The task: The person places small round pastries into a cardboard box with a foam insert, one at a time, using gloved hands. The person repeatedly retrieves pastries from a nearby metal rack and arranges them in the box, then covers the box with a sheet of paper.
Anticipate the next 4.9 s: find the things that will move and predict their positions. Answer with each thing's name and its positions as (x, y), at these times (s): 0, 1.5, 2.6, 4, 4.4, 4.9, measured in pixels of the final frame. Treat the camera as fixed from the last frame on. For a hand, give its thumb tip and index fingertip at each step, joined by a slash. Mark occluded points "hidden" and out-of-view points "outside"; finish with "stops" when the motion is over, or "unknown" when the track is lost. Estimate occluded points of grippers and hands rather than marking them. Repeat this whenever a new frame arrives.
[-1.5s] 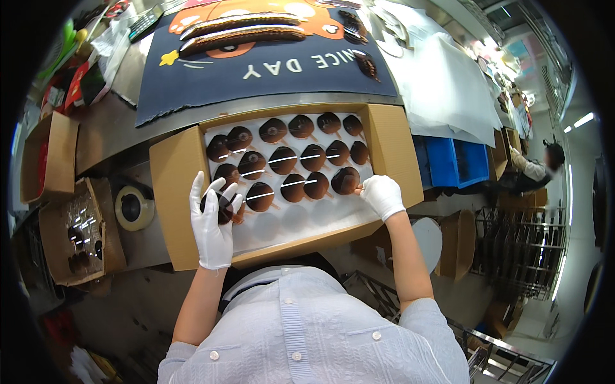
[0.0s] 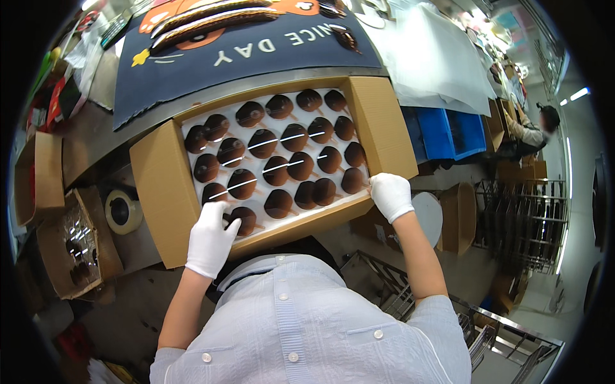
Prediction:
stack of brown lenses: (211, 25) (211, 25) (211, 25) (163, 53) (175, 109) (210, 175)
white foam sheet: hidden (425, 60) (275, 158) (270, 163) stops
left hand: (236, 221)/(227, 205) (236, 165)/(209, 145) (222, 181)/(197, 151) (167, 68)/(152, 49) (187, 110)/(167, 98) (215, 168)/(209, 150)
right hand: (363, 190)/(370, 190) (399, 75)/(400, 77) (329, 141)/(330, 128) (158, 40)/(165, 35) (204, 90)/(202, 102) (240, 166)/(245, 162)

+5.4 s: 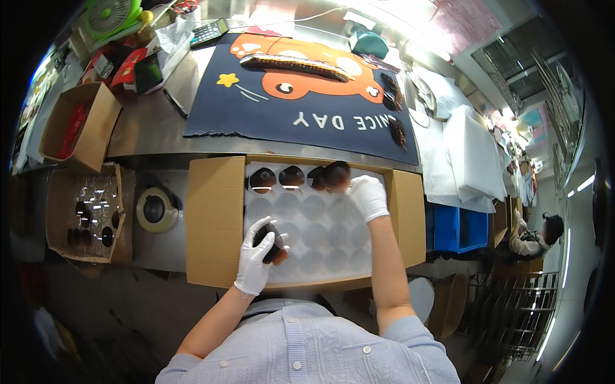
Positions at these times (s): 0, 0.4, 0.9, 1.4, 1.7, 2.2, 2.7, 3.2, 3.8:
stack of brown lenses: (270, 244) (290, 225) (265, 256) (277, 258) (287, 242) (223, 231) (258, 243) (284, 257) (324, 262)
left hand: (270, 235)/(269, 220) (287, 222)/(279, 202) (260, 242)/(266, 229) (273, 251)/(271, 230) (285, 238)/(279, 220) (204, 219)/(213, 203) (249, 228)/(248, 210) (283, 246)/(285, 239) (251, 232)/(253, 221)
right hand: (341, 187)/(350, 191) (325, 224)/(324, 220) (289, 233)/(294, 230) (374, 219)/(380, 222) (302, 260)/(302, 257) (281, 249)/(287, 245) (371, 244)/(379, 245) (288, 274)/(288, 268) (333, 272)/(340, 272)

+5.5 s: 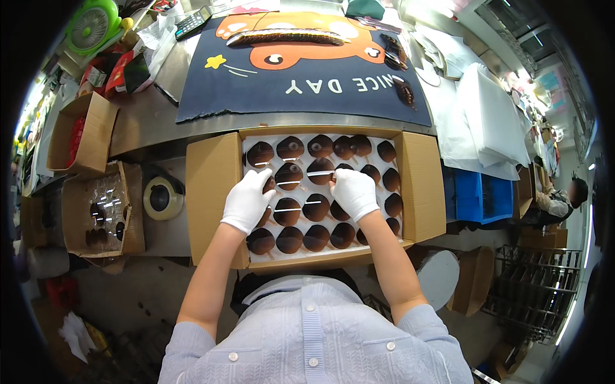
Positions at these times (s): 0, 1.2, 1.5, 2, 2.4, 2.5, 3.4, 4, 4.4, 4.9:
stack of brown lenses: (286, 37) (286, 37) (286, 37) (286, 37) (286, 37) (286, 37) (286, 37) (291, 43) (274, 50) (268, 112)
white foam sheet: (488, 117) (488, 117) (504, 124) (413, 179) (333, 191) (330, 192) (320, 193) stops
left hand: (271, 192)/(269, 174) (264, 185)/(263, 177) (258, 189)/(258, 180) (311, 195)/(301, 170) (254, 197)/(246, 168) (253, 197)/(248, 169) (290, 215)/(288, 200) (250, 71)/(233, 54) (272, 55)/(265, 41) (271, 106)/(251, 92)
right hand: (331, 183)/(337, 182) (417, 140)/(422, 132) (477, 130)/(481, 126) (344, 197)/(345, 196) (361, 188)/(363, 177) (360, 188)/(363, 176) (357, 151)/(349, 149) (357, 44)/(350, 38) (265, 35)/(274, 33) (288, 101)/(283, 109)

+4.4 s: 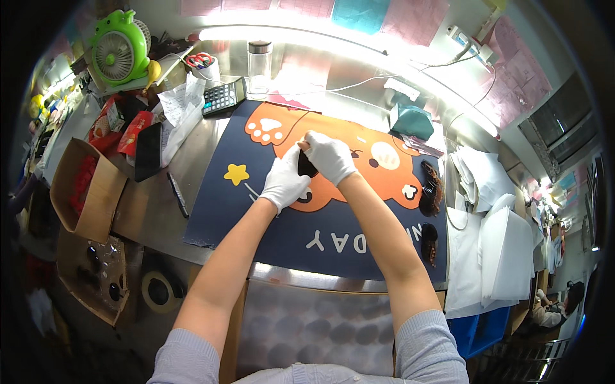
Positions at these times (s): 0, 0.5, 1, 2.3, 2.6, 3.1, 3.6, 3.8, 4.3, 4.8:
stack of brown lenses: (307, 162) (283, 274) (261, 345) (271, 319) (272, 342) (258, 366) (259, 363) (268, 353) (258, 357) (227, 342)
left hand: (303, 176)/(300, 151) (288, 283)/(270, 255) (267, 344)/(265, 325) (276, 320)/(274, 300) (281, 343)/(278, 328) (252, 359)/(260, 350) (253, 361)/(261, 344) (271, 357)/(265, 328) (251, 351)/(260, 342) (214, 343)/(221, 327)
right hand: (301, 145)/(311, 144) (307, 277)/(300, 278) (290, 339)/(295, 335) (357, 305)/(365, 302) (288, 359)/(288, 353) (281, 346)/(290, 342) (368, 333)/(378, 333) (376, 339)/(380, 339) (285, 376)/(290, 368) (344, 357)/(354, 357)

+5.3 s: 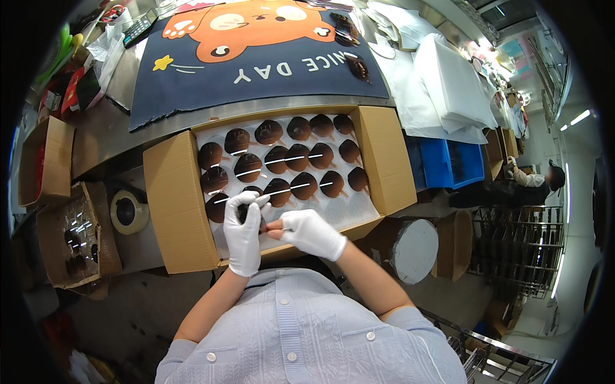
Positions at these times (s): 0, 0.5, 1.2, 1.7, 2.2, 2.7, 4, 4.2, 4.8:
stack of brown lenses: (250, 215) (240, 237) hidden hidden hidden hidden hidden hidden hidden
white foam sheet: (454, 84) (454, 84) (454, 84) (454, 84) (454, 84) (466, 90) (284, 181) (292, 176) (292, 176)
left hand: (254, 203)/(252, 198) (174, 198)/(164, 177) (255, 233)/(255, 217) (238, 241)/(237, 224) (280, 174)/(283, 152) (278, 186)/(276, 158) unknown
right hand: (272, 236)/(270, 229) (255, 250)/(260, 245) (362, 210)/(363, 205) (330, 187)/(333, 179) (333, 168)/(340, 165) (429, 95)/(428, 96) (342, 130)/(330, 128) (364, 144)/(351, 139) (309, 312)/(305, 308)

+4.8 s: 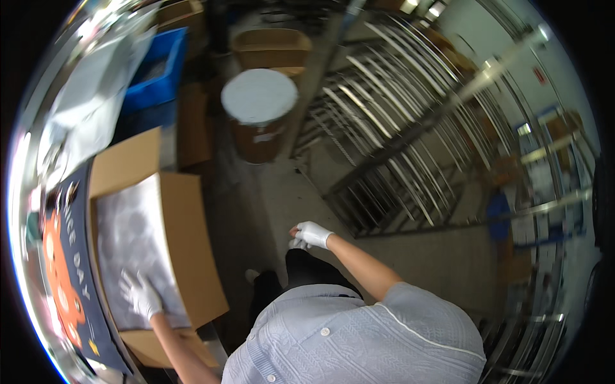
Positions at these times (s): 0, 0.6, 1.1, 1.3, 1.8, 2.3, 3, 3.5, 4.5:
metal rack of lenses: (370, 209) (372, 208) (348, 232) (335, 241) (257, 156) (223, 132) (43, 299) (50, 310) (53, 302)
left hand: (140, 273)/(123, 271) (317, 287)/(307, 277) (318, 285)/(313, 287) (317, 300)/(310, 304) (165, 284)/(150, 277) (162, 290)/(139, 285) (145, 273)/(125, 276) (78, 322)/(78, 326) (81, 326)/(80, 328)
right hand: (294, 233)/(292, 235) (368, 215)/(377, 215) (351, 242)/(353, 241) (340, 246)/(343, 245) (267, 168)/(271, 159) (242, 129)/(241, 124) (57, 281)/(57, 271) (70, 233)/(77, 236) (58, 243)/(64, 246)

